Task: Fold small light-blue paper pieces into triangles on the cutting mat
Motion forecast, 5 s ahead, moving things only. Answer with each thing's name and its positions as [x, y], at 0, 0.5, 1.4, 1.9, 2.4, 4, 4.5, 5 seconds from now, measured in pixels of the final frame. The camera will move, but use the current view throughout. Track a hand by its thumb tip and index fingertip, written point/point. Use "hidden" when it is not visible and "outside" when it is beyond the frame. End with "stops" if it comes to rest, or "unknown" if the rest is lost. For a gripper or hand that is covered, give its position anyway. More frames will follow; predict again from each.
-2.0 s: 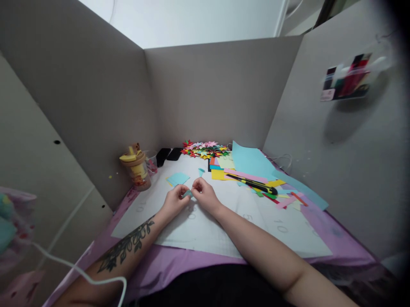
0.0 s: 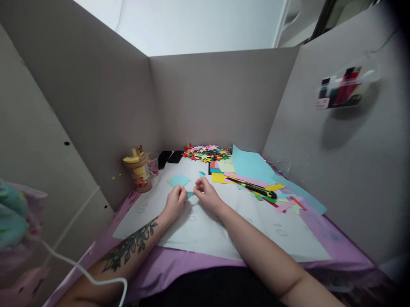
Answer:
small folded light-blue paper triangle: [190, 194] [190, 198] [191, 196] [194, 166] hidden [192, 170] stops
left hand: [185, 191]/[185, 195] [189, 193]/[189, 196] [190, 195]/[187, 203] [182, 189]/[183, 194] [191, 200]/[192, 203] [211, 246]/[217, 240] unknown
right hand: [196, 189]/[197, 185] [193, 194]/[192, 189] [192, 192]/[195, 187] [198, 167]/[199, 163] [194, 170]/[192, 171] [184, 186]/[185, 186] [188, 183]/[184, 182] [188, 188]/[185, 190]

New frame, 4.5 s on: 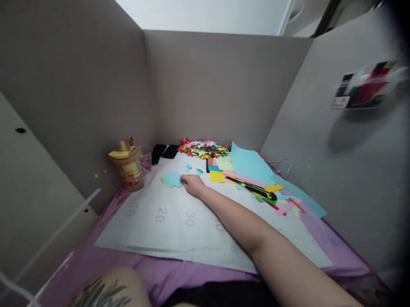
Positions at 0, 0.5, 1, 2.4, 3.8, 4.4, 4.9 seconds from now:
stack of light-blue paper squares: [172, 180] [172, 180] [172, 180] [180, 179] stops
right hand: [184, 181]/[179, 180] [184, 188]/[181, 190] [188, 191]/[178, 188] [202, 181]/[199, 178] [207, 184]/[208, 185] stops

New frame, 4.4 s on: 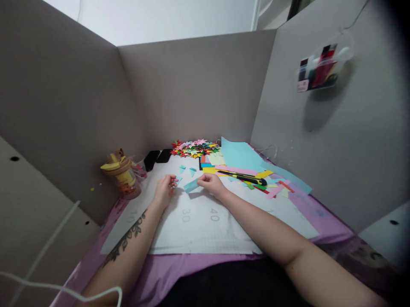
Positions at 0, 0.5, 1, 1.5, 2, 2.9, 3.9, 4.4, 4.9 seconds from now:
left hand: [170, 176]/[175, 178] [157, 174]/[160, 167] [165, 192]/[165, 192] [163, 193]/[163, 195] [147, 176]/[149, 172] [191, 190]/[190, 192] stops

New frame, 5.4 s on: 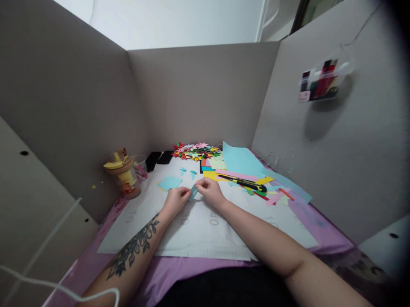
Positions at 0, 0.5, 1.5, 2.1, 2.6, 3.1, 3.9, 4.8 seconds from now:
left hand: [190, 193]/[192, 195] [191, 192]/[193, 194] [191, 195]/[193, 194] [188, 193]/[187, 190] [185, 188]/[183, 184] [188, 194]/[188, 184] [188, 198]/[190, 188] [187, 193]/[186, 185]
right hand: [198, 187]/[198, 188] [198, 186]/[198, 187] [197, 188]/[196, 185] [198, 190]/[194, 187] [201, 186]/[198, 183] [200, 189]/[196, 186] [197, 194]/[191, 189] [204, 187]/[199, 179]

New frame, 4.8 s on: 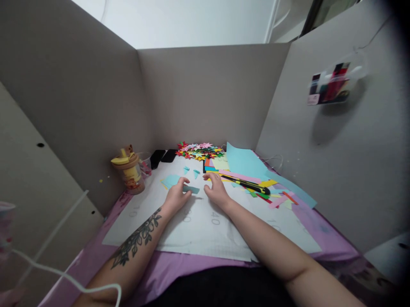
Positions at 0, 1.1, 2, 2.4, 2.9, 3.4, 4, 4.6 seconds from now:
light-blue paper square: [191, 189] [194, 189] [195, 190] [196, 191] [200, 185] [198, 190] stops
left hand: [190, 191]/[189, 183] [192, 192]/[192, 185] [192, 193]/[194, 185] [191, 193]/[195, 185] [189, 191]/[193, 184] [189, 192]/[194, 187] [190, 192]/[194, 190] [187, 192]/[191, 189]
right hand: [207, 186]/[203, 178] [198, 192]/[193, 184] [199, 191]/[194, 184] [198, 192]/[193, 184] [204, 186]/[201, 177] [199, 194]/[193, 183] [201, 189]/[195, 180] [207, 181]/[203, 176]

